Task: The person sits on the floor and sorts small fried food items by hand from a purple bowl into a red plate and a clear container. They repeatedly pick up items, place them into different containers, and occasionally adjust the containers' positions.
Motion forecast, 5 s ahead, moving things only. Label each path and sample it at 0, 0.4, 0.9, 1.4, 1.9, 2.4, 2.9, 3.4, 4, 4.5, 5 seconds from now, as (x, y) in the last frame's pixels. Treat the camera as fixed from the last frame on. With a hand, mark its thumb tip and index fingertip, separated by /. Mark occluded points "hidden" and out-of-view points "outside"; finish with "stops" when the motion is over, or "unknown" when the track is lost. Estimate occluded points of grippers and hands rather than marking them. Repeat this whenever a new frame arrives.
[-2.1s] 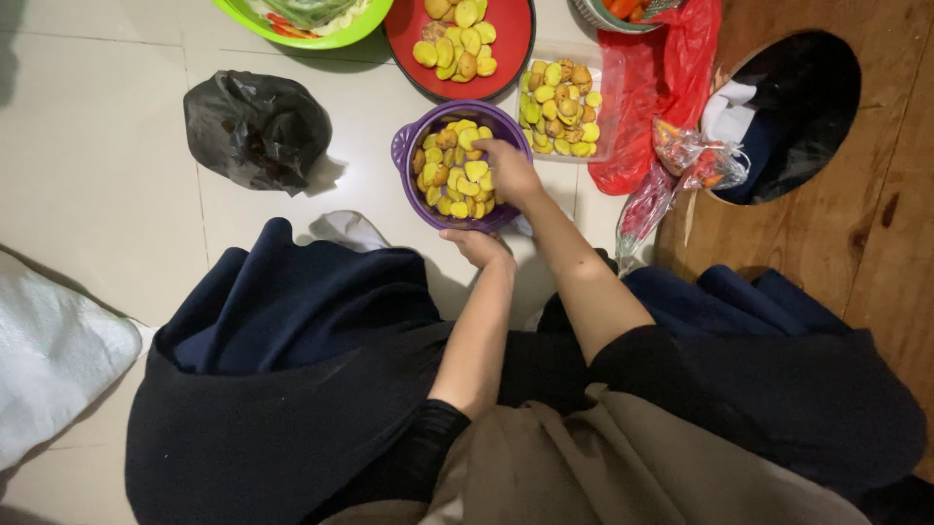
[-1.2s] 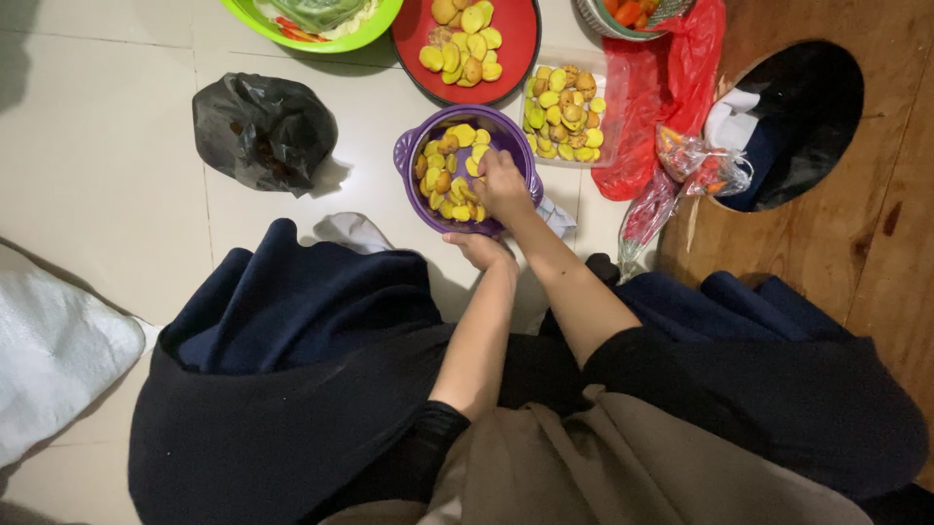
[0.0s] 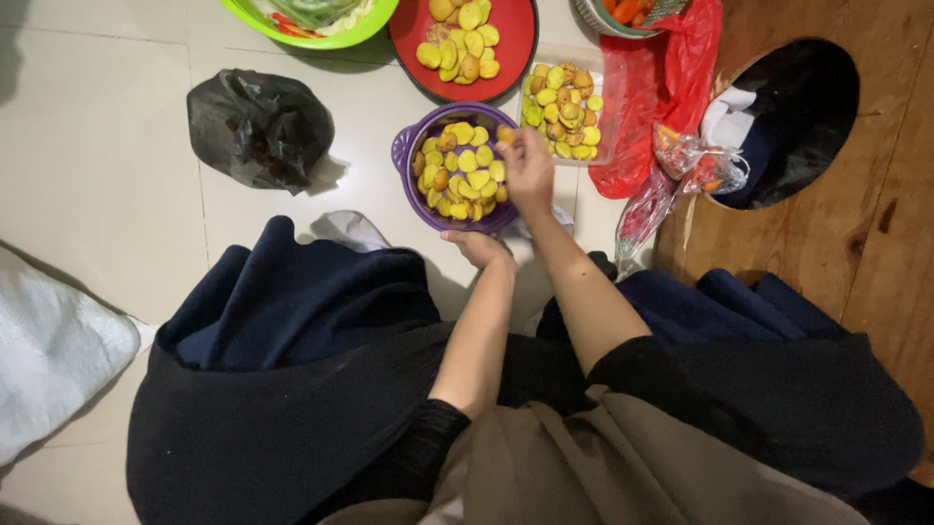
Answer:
purple bowl: (463, 168) (463, 168) (467, 169) (468, 168) (468, 171) (460, 174) (454, 169) (462, 193) (452, 168) (367, 129) (353, 117)
folded white paper: (559, 217) (559, 217) (559, 217) (559, 217) (559, 217) (559, 217) (547, 211) (549, 203) (551, 179) stops
left hand: (439, 236)/(464, 222) (440, 235)/(471, 222) (442, 233)/(475, 225) (440, 233)/(469, 220) (441, 236)/(478, 220) (452, 222)/(478, 219) (437, 224)/(448, 213) (437, 202)/(398, 202) (360, 163)/(335, 146) (396, 123)/(356, 109) (389, 158)/(345, 196)
right hand: (503, 145)/(513, 141) (510, 131)/(508, 137) (462, 177)/(450, 159) (451, 160)/(447, 154) (570, 126)/(569, 120) (599, 120)/(598, 109) (536, 231)/(561, 196) (567, 199)/(567, 178) (503, 189)/(515, 176) (422, 170)/(411, 161) (467, 123)/(472, 91)

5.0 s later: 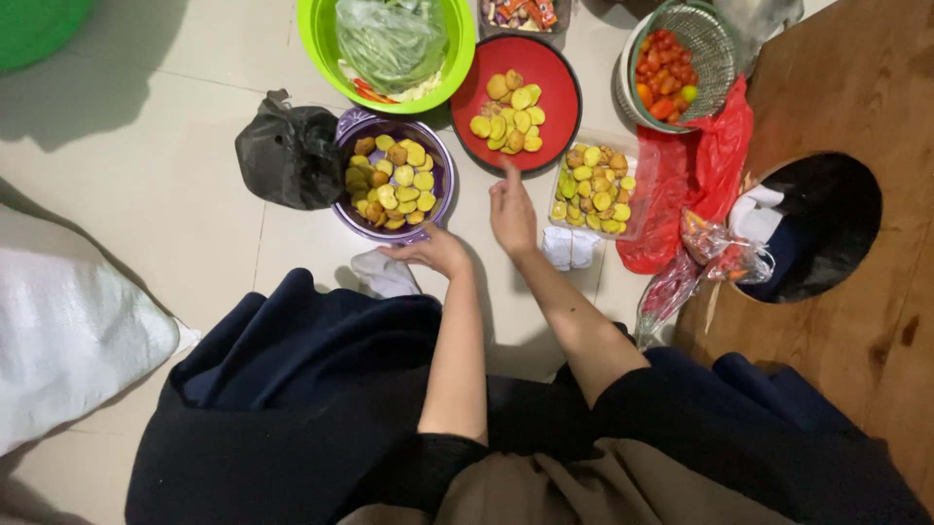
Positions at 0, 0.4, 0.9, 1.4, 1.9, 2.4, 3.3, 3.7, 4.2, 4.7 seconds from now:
purple bowl: (391, 176) (387, 177) (385, 194) (430, 184) (393, 185) (448, 165) (564, 148) (552, 142) (574, 137) (591, 132)
red plate with black rim: (515, 104) (504, 136) (499, 138) (561, 123) (512, 148) (512, 154) (499, 154) (497, 155) (501, 155) (498, 164)
left hand: (418, 216)/(373, 246) (409, 227)/(388, 244) (418, 243)/(396, 257) (444, 232)/(421, 239) (416, 234)/(393, 253) (462, 226)/(431, 234) (492, 221)/(470, 204) (492, 222)/(474, 204) (493, 225)/(480, 207) (486, 217)/(458, 212)
right hand: (495, 192)/(504, 164) (522, 192)/(531, 195) (533, 194)/(548, 181) (581, 188)/(605, 175) (547, 198)/(564, 186) (543, 183)/(559, 171) (578, 193)/(635, 140) (568, 193)/(610, 135) (587, 191)/(635, 133) (609, 184)/(647, 172)

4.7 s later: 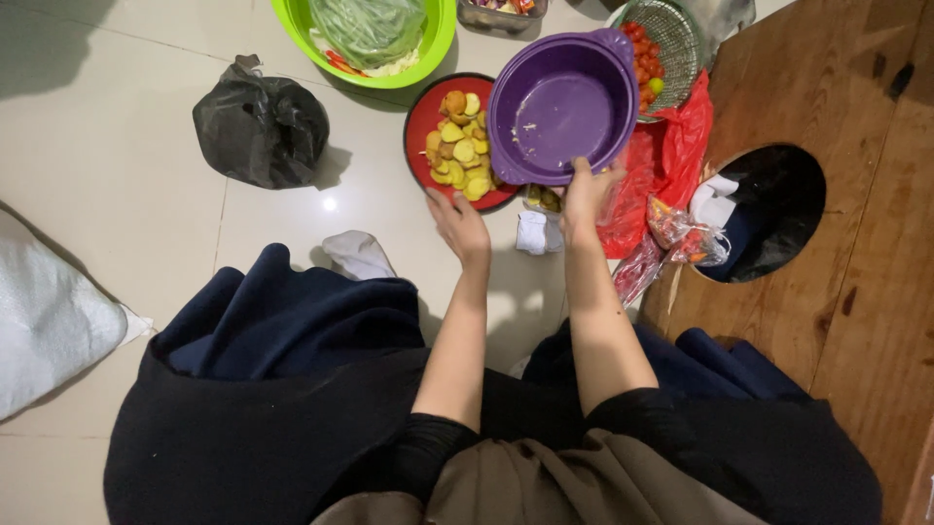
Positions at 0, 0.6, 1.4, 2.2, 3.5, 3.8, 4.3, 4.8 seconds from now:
purple bowl: (562, 109) (552, 99) (520, 81) stops
red plate with black rim: (470, 141) (457, 160) (435, 179) (422, 187) (404, 172) (408, 175) (409, 184) (403, 182)
black plastic bag: (261, 128) (261, 128) (261, 128) (261, 128) (258, 137) (233, 117) (307, 116) (349, 148)
left hand: (459, 194)/(430, 190) (437, 217)/(426, 213) (624, 138)/(627, 109) (296, 143)/(282, 69) (208, 155)/(190, 123) (170, 153)/(173, 113) (247, 153)/(236, 82) (268, 173)/(282, 168)
right hand: (578, 161)/(612, 151) (563, 141)/(555, 137) (520, 170)/(514, 157) (476, 218)/(478, 207) (427, 184)/(440, 153) (467, 213)/(476, 196) (464, 202)/(472, 188) (463, 189)/(474, 171)

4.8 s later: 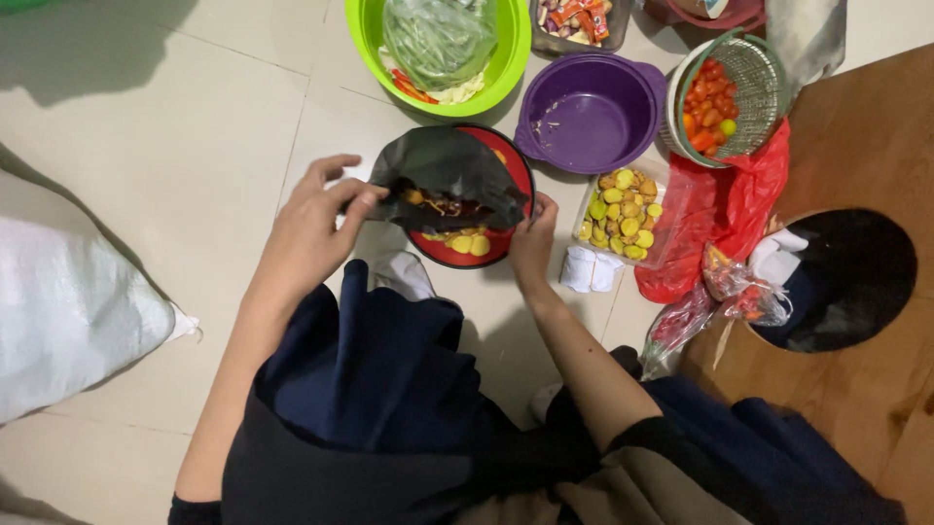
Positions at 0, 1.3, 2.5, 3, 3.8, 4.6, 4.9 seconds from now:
red plate with black rim: (467, 201) (322, 150) (335, 152) stops
black plastic bag: (445, 179) (309, 104) stops
lime green bowl: (438, 38) (477, 107) (503, 188) (491, 191) (464, 214) (462, 192) (465, 186)
clear bag of green vegetables: (439, 38) (439, 38) (492, 186) (549, 181) (560, 173) (466, 179) (470, 183)
left hand: (366, 200)/(377, 194) (317, 220)/(328, 197) (424, 233)/(443, 208) (452, 244)/(460, 200) (466, 305)/(464, 267) (469, 285)/(447, 232) (461, 280)/(451, 220)
right hand: (526, 214)/(538, 196) (525, 192)/(511, 173) (539, 225)/(533, 215) (601, 181)/(606, 172) (613, 165)/(623, 158) (521, 191)/(526, 188) (570, 181)/(565, 185)

